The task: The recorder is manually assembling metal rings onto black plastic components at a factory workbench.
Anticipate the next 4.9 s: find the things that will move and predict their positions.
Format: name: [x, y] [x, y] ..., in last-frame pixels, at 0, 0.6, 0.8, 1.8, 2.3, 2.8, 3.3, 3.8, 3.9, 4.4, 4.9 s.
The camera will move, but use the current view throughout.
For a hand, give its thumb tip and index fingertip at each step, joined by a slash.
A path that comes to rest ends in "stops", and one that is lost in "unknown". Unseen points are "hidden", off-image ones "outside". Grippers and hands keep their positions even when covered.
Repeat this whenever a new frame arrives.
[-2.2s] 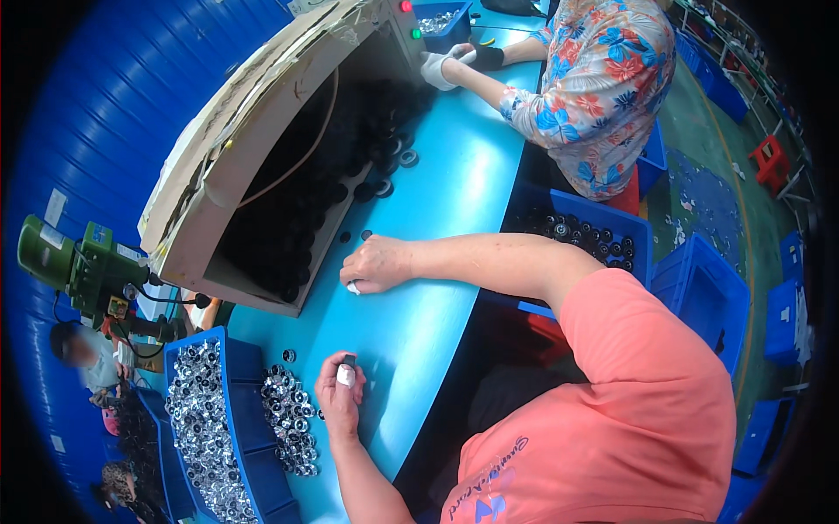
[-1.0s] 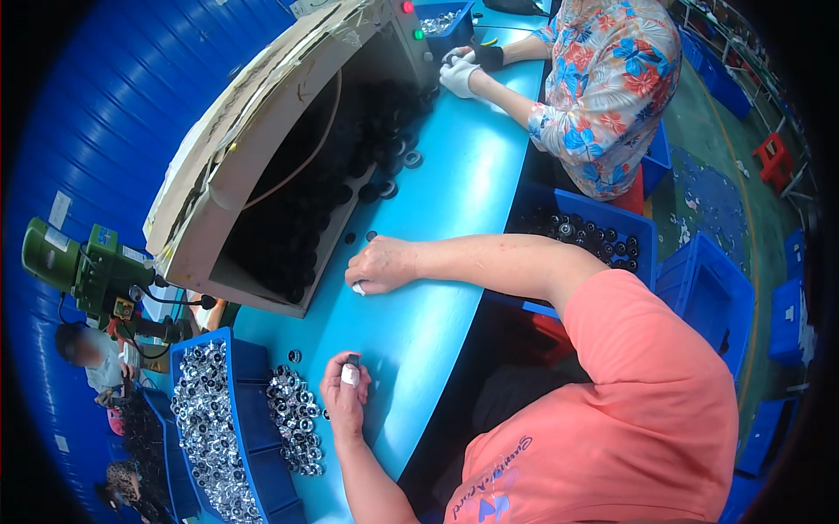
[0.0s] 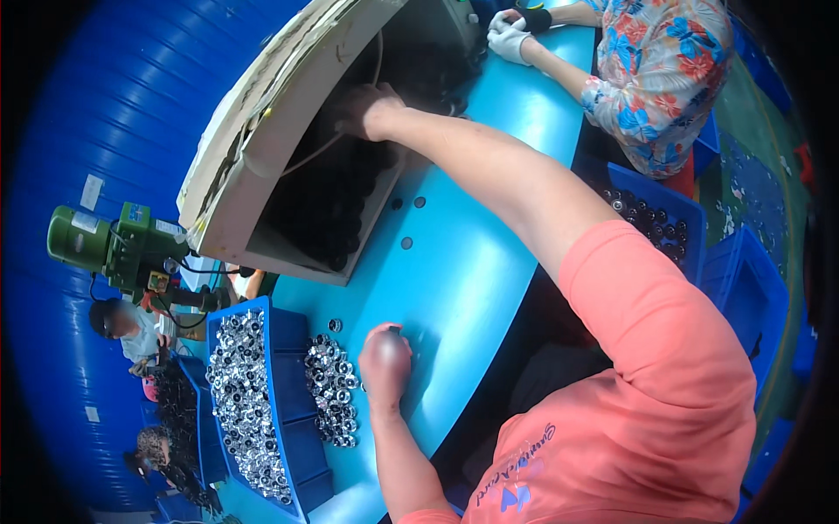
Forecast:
black rubber tire: [392, 335] [335, 354] [330, 352] [313, 366] [318, 370] [321, 363] [334, 352] [330, 346] [329, 347] [330, 346] [338, 347]
chrome wheel hub: [334, 325] [334, 325] [334, 325] [334, 325] [340, 325] [329, 337] [334, 323] [332, 334] [332, 350] [334, 350] hidden
left hand: [385, 337]/[397, 329] [317, 361]/[336, 338] [317, 359]/[331, 338] [291, 378]/[314, 353] [294, 376]/[315, 355] [299, 370]/[319, 347] [353, 342]/[324, 344] [329, 348]/[328, 335] [320, 354]/[325, 331] [325, 353]/[324, 327] [342, 340]/[336, 323]
right hand: [337, 134]/[339, 115] [369, 324]/[351, 316] [354, 357]/[320, 339] [343, 339]/[318, 320] [352, 325]/[335, 315] [341, 343]/[323, 335] [344, 326]/[328, 318] [345, 334]/[326, 328] [345, 341]/[323, 340] [349, 343]/[330, 342] [353, 346]/[333, 341]

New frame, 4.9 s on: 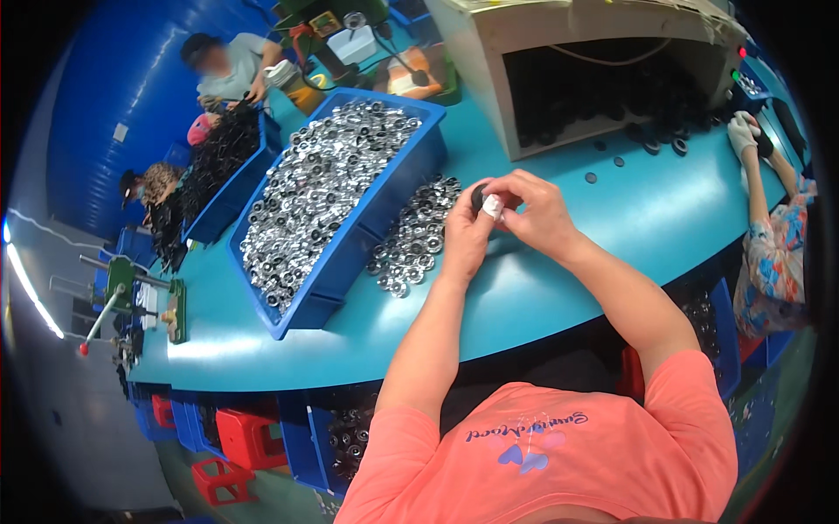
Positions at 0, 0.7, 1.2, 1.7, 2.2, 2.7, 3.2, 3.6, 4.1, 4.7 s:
black rubber tire: [481, 199] [474, 197] [476, 195] [490, 199] [499, 169] [495, 195] [499, 203] [493, 201] [477, 206] [333, 420]
chrome wheel hub: hidden hidden hidden hidden [500, 170] [495, 195] [494, 198] [493, 201] [477, 204] hidden
left hand: [491, 197]/[491, 180] [478, 197]/[480, 183] [482, 199]/[479, 178] [501, 215]/[488, 177] [498, 209]/[476, 168] [502, 209]/[487, 176] [500, 217]/[496, 183] [502, 213]/[489, 184] [493, 210]/[472, 191] [341, 403]/[322, 395]
right hand: [498, 210]/[489, 191] [491, 207]/[479, 197] [490, 203]/[478, 195] [490, 203]/[484, 190] [496, 176]/[491, 167] [500, 188]/[485, 183] [498, 201]/[495, 193] [501, 189]/[491, 194] [508, 196]/[504, 203] [494, 65]/[491, 56]

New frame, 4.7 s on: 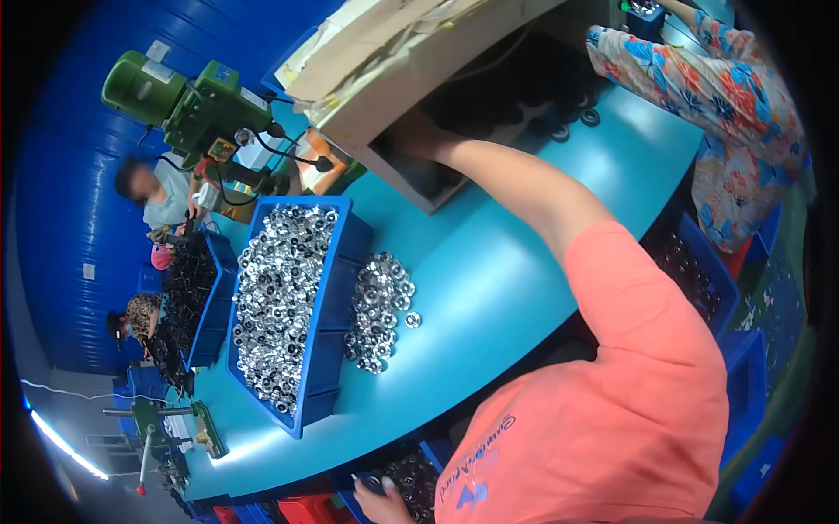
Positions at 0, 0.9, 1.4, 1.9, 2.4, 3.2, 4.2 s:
black rubber tire: hidden hidden hidden hidden [430, 281] [409, 289] [386, 295]
black rubber tire: hidden hidden hidden hidden [438, 273] hidden [455, 244]
left hand: [373, 470]/[356, 469] [430, 340]/[432, 326] [429, 329]/[431, 319] [429, 330]/[431, 317] [446, 294]/[421, 263] [427, 298]/[401, 273] [402, 303]/[376, 279]
right hand: [382, 125]/[377, 116] [374, 125]/[367, 109] [366, 119]/[358, 102] [435, 179]/[422, 146] [448, 285]/[425, 266] [446, 242]/[431, 234] [407, 282]/[392, 268]

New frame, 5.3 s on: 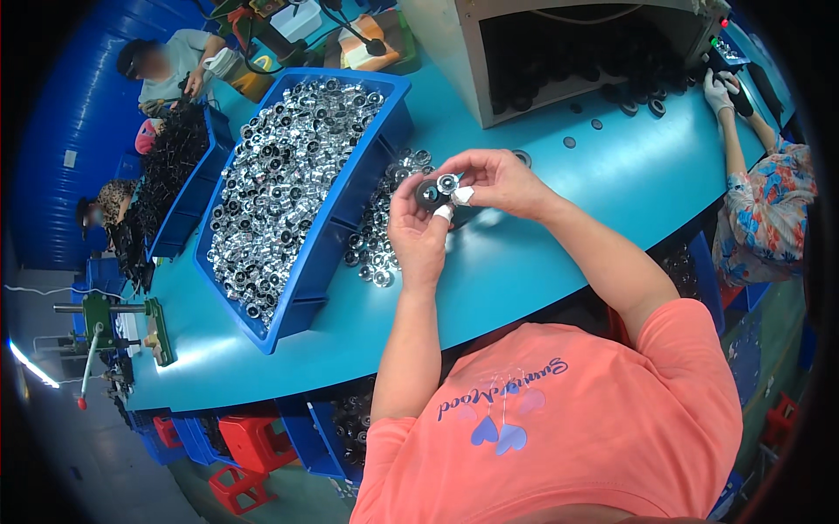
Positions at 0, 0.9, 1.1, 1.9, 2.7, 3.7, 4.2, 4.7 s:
black rubber tire: [430, 195] [436, 192] [442, 194] [443, 204] [447, 206] [434, 197] stops
chrome wheel hub: [447, 183] [441, 186] [449, 187] [445, 202] [450, 204] [444, 201] [446, 199] [447, 192]
left hand: [446, 207]/[421, 174] [455, 205]/[430, 175] [457, 206]/[434, 177] [469, 207]/[437, 185] [478, 213]/[441, 189] [422, 198]/[445, 184] [420, 196]/[446, 182] [437, 198]/[440, 179]
right hand: [459, 199]/[439, 176] [457, 198]/[446, 179] [461, 194]/[446, 183] [466, 203]/[448, 205] [458, 196]/[457, 215] [457, 200]/[456, 204] [458, 199]/[450, 193] [459, 195]/[441, 181]

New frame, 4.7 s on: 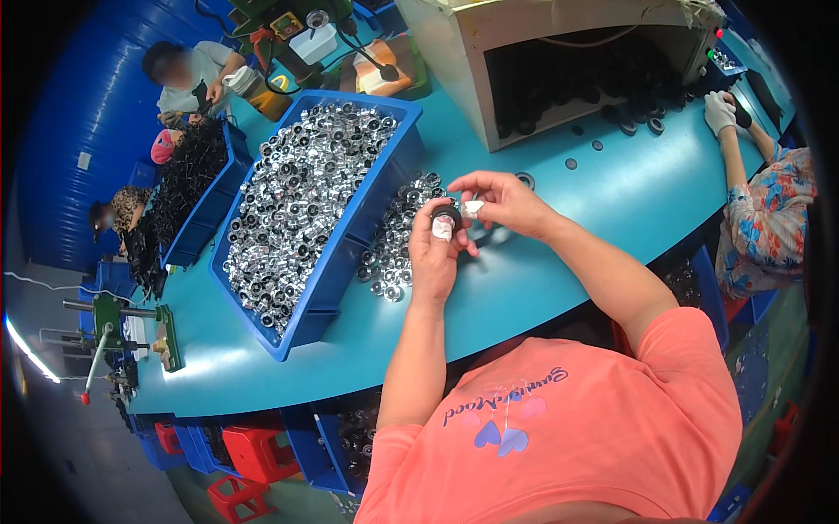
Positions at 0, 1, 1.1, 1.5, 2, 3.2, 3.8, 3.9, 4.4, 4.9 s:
black rubber tire: [446, 217] [444, 217] [443, 221] [449, 219] [458, 218] [455, 215] [454, 219] [455, 219] [399, 310] hidden
chrome wheel hub: [455, 212] [451, 216] [451, 216] [449, 218] hidden hidden [454, 219] [455, 219] [400, 310] hidden
left hand: [445, 218]/[449, 200] [442, 217]/[445, 199] [442, 218]/[444, 202] [475, 228]/[447, 191] [467, 229]/[452, 200] [462, 221]/[454, 195] [472, 228]/[451, 193] [472, 229]/[452, 196] [407, 308]/[383, 283] [365, 415]/[345, 397]
right hand: [466, 215]/[450, 202] [469, 226]/[446, 207] [469, 229]/[446, 211] [464, 213]/[447, 206] [457, 224]/[456, 213] [466, 209]/[458, 200] [461, 199]/[455, 199] [461, 199]/[456, 200] [514, 127]/[507, 129] [531, 199]/[520, 171]

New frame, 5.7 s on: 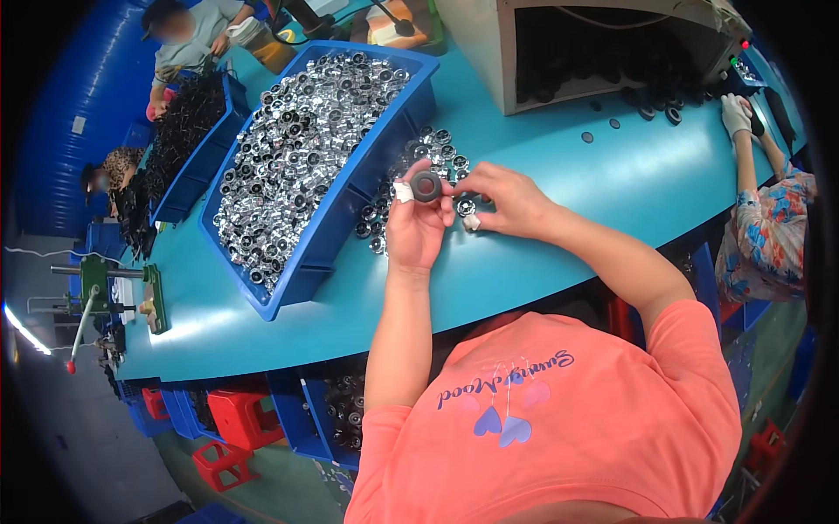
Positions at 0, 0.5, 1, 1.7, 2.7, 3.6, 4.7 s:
chrome wheel hub: [465, 206] [476, 192] [476, 183] [477, 180] [477, 175] [473, 179] [473, 184]
left hand: [394, 182]/[426, 162] [396, 185]/[426, 165] [403, 188]/[427, 179] [400, 188]/[430, 172] [406, 187]/[437, 186] [407, 186]/[426, 168] [414, 187]/[432, 166]
right hand: [473, 219]/[463, 196] [480, 207]/[469, 190] [479, 201]/[469, 176] [478, 197]/[471, 174] [479, 191]/[468, 172] [479, 195]/[467, 174] [474, 199]/[466, 176]

